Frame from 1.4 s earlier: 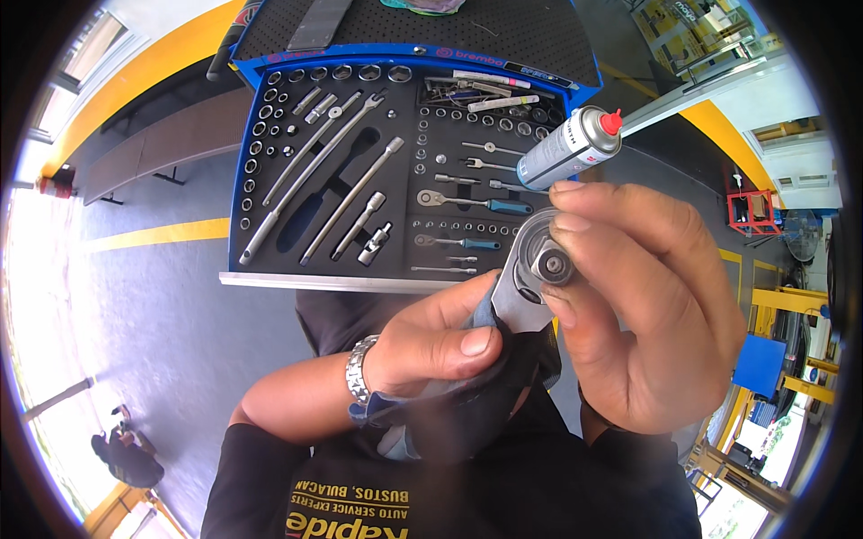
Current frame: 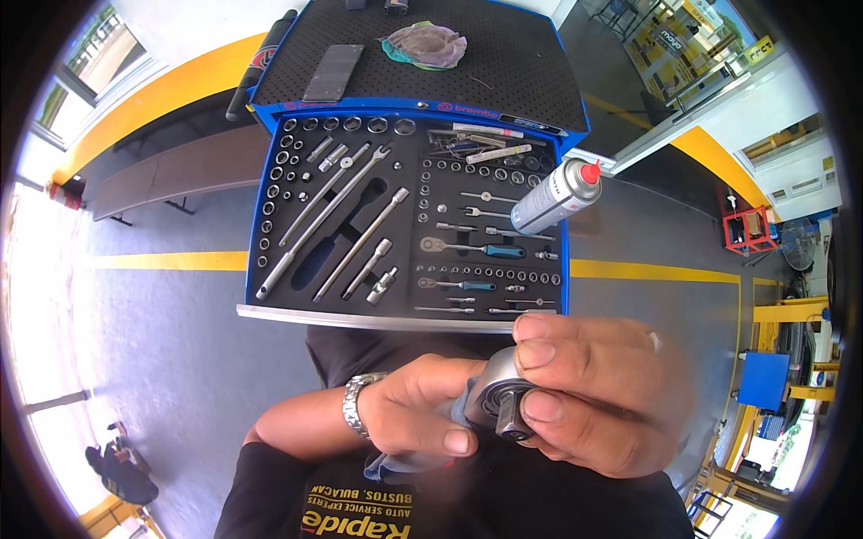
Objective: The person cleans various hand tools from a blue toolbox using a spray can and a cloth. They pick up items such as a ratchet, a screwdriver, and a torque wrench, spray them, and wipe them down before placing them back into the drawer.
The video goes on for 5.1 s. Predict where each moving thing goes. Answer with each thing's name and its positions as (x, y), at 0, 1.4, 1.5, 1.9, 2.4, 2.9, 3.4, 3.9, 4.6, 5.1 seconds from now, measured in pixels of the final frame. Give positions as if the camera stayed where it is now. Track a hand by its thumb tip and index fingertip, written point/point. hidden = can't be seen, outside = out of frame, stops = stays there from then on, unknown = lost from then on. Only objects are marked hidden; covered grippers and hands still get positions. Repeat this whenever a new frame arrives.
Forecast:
large ratchet with teal and grey handle: (492, 398) (462, 288) (459, 289) (364, 209) (415, 230) (395, 265) (381, 256) (385, 255) (369, 246) (385, 179)
black and blue-grey cloth: (431, 445) (458, 394) (456, 396) (419, 266) (369, 227) (334, 198) (325, 254) (341, 227) (315, 217) (419, 227)
left hand: (455, 458)/(528, 393) (473, 343)/(471, 247) (472, 342)/(471, 244) (354, 216)/(361, 171) (296, 171)/(368, 139) (318, 181)/(292, 138) (298, 187)/(331, 174) (280, 198)/(339, 181) (266, 184)/(315, 158) (431, 250)/(411, 196)
right hand: (521, 423)/(538, 408) (494, 327)/(488, 300) (488, 333)/(486, 302) (448, 318)/(418, 272) (441, 318)/(444, 290) (429, 347)/(437, 308) (434, 313)/(437, 267) (428, 312)/(438, 273) (413, 326)/(424, 279) (421, 276)/(436, 233)

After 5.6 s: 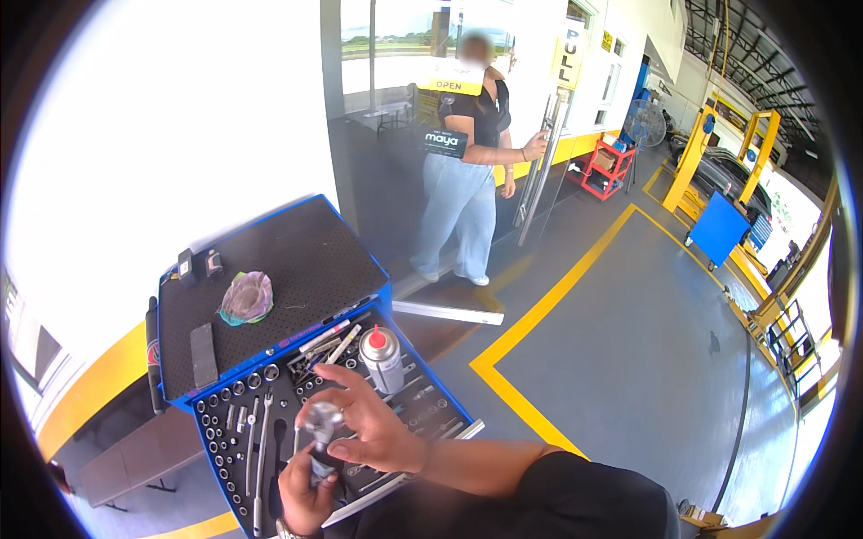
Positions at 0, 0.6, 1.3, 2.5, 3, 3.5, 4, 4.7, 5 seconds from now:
large ratchet with teal and grey handle: (321, 434) (343, 457) (352, 446) (286, 456) (304, 450) (300, 458) (304, 461) (307, 451) (319, 447)
black and blue-grey cloth: (321, 466) (349, 475) (352, 514) (261, 439) (287, 429) (277, 433) (274, 436) (280, 432) (287, 427)
spray can with red nozzle: (382, 360) (382, 360) (382, 360) (382, 360) (373, 364) (338, 486) (327, 498) (328, 500) (337, 491)
left hand: (332, 471)/(313, 449) (359, 471)/(337, 449) (321, 488)/(356, 492) (226, 438)/(250, 419) (245, 436)/(276, 410) (230, 443)/(259, 405) (236, 442)/(256, 408) (244, 436)/(268, 413) (256, 426)/(279, 407)
right hand: (324, 440)/(312, 391) (299, 388)/(292, 383) (341, 353)/(318, 348) (375, 461)/(358, 444) (372, 369)/(367, 323) (360, 505)/(308, 485) (350, 514)/(304, 498) (363, 515)/(310, 502) (371, 505)/(322, 490)

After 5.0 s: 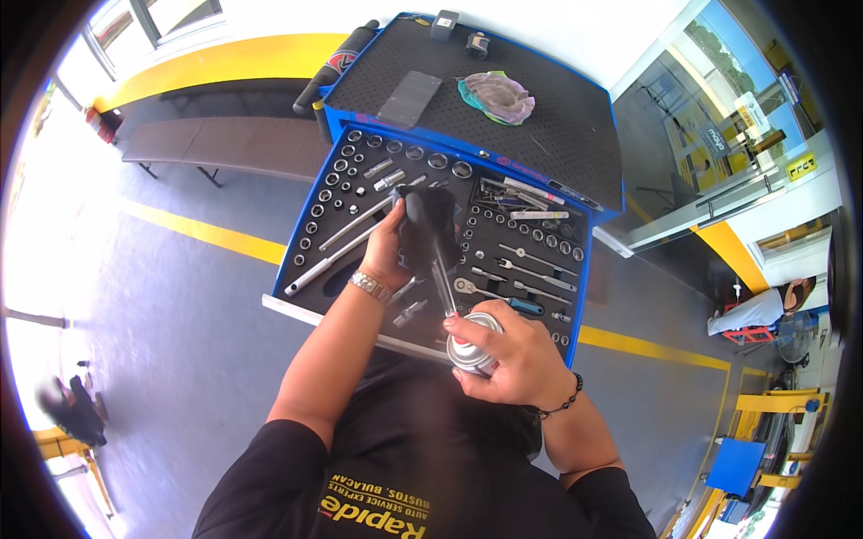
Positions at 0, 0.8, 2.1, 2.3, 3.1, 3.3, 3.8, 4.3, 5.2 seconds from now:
large ratchet with teal and grey handle: (440, 269) (443, 264) (460, 231) (475, 215) (416, 228) (418, 241) (469, 279) (483, 311) (475, 345)
black and blue-grey cloth: (429, 226) (424, 237) (427, 176) (413, 199) (380, 178) (377, 190) (459, 214) (462, 306) (441, 360)
spray can with red nozzle: (473, 344) (505, 326) (601, 138) stops
left hand: (401, 199)/(440, 203) (418, 215)/(430, 211) (394, 140)/(432, 134) (358, 157)/(442, 145) (375, 163)/(380, 173) (380, 168)/(381, 168) (473, 180)/(468, 168) (478, 269)/(506, 252) (500, 409)/(501, 337)
right hand: (463, 375)/(449, 327) (494, 355)/(486, 296) (500, 271)/(474, 277) (506, 274)/(475, 279) (441, 272)/(454, 271) (442, 285)/(453, 278) (464, 340)/(458, 336) (474, 383)/(469, 377) (463, 433)/(455, 423)

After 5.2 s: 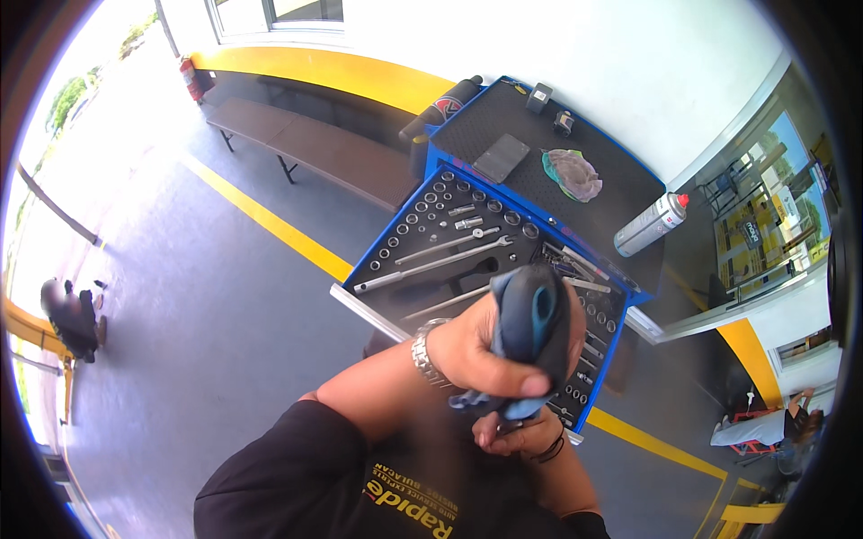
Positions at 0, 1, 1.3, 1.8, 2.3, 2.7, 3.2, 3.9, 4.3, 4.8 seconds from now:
large ratchet with teal and grey handle: (529, 353) (518, 296) (529, 322) (525, 332) (497, 361) (543, 325) (510, 369) (531, 353) (517, 318) (488, 331)
black and blue-grey cloth: (519, 337) (528, 289) (486, 297) (522, 288) (514, 298) (548, 305) (521, 289) (524, 273) (538, 290) (453, 227)
left hand: (556, 377)/(562, 330) (518, 264)/(531, 250) (432, 233)/(515, 240) (511, 273)/(525, 229) (474, 262)/(516, 244) (552, 331)/(530, 236) (482, 237)/(527, 235) (534, 295)/(544, 235) (535, 291)/(528, 261) (420, 174)/(468, 185)
right hand: (487, 443)/(482, 432) (495, 368)/(497, 352) (494, 412)/(492, 399) (489, 409)/(484, 396) (470, 412)/(468, 398) (480, 417)/(477, 409) (481, 401)/(486, 388) (542, 428)/(506, 393) (508, 379)/(518, 361) (486, 398)/(487, 372)

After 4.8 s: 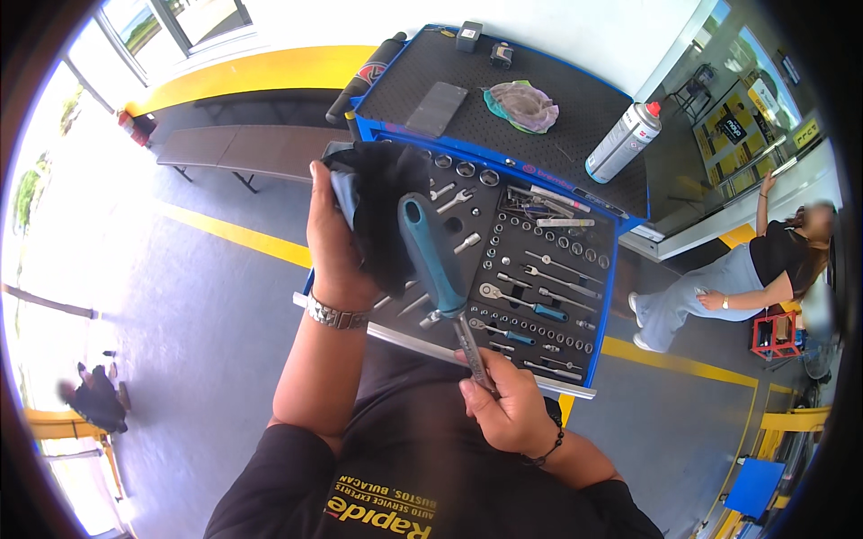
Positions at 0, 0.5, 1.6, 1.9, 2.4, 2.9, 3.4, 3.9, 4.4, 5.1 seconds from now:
large ratchet with teal and grey handle: (454, 310) (441, 330) (403, 252) (402, 252) (406, 251) (416, 254) stops
black and blue-grey cloth: (378, 209) (416, 242) (372, 287) (361, 286) (363, 278) (345, 276) (323, 267) (324, 276) (314, 274) (359, 212)
long chrome extension bar: (438, 276) (438, 276) (438, 276) (438, 276) (438, 276) (438, 276) (417, 278) (410, 276) (425, 269) (434, 312)
left hand: (323, 164)/(383, 158) (402, 226)/(427, 212) (371, 301)/(362, 279) (368, 296)/(357, 281) (372, 288)/(355, 280) (348, 272)/(338, 272) (290, 259)/(313, 242) (292, 265)/(316, 252) (278, 271)/(311, 244) (315, 179)/(366, 181)
right hand: (465, 386)/(463, 356) (454, 376)/(462, 344) (449, 238)/(458, 225) (450, 245)/(456, 232) (443, 255)/(446, 231) (487, 285)/(485, 272) (431, 286)/(429, 275) (439, 279)/(432, 269) (468, 293)/(475, 279) (470, 344)/(460, 380)

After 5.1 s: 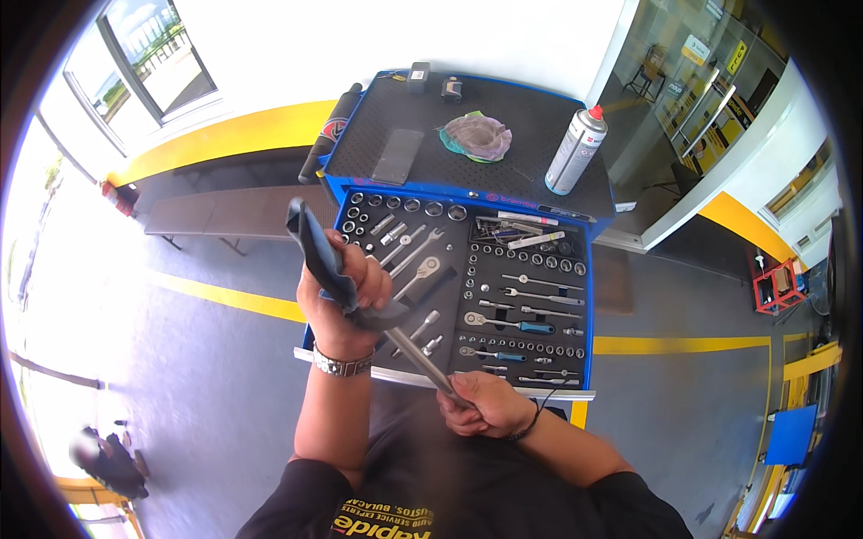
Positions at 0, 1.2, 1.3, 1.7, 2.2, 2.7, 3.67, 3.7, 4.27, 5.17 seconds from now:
black and blue-grey cloth: (334, 269) (482, 336) (478, 347) (477, 379) (395, 313) (465, 325) (415, 299) (414, 300) (393, 296) (496, 341)
long chrome extension bar: (407, 346) (498, 238) (516, 259) (525, 356) (483, 373) (476, 348) (451, 346) (450, 347) (444, 331) (543, 312)
left hand: (292, 246)/(336, 241) (480, 329)/(474, 317) (474, 341)/(466, 333) (465, 389)/(456, 370) (391, 304)/(381, 311) (402, 316)/(441, 292) (395, 260)/(424, 289) (402, 258)/(425, 288) (355, 233)/(384, 254) (503, 345)/(493, 333)
right hand: (456, 369)/(453, 403) (563, 337)/(614, 295) (572, 312)/(596, 287) (555, 357)/(591, 338) (540, 395)/(549, 405) (528, 394)/(517, 430) (503, 385)/(498, 396) (508, 382)/(496, 402) (514, 386)/(506, 367) (641, 287)/(605, 250)

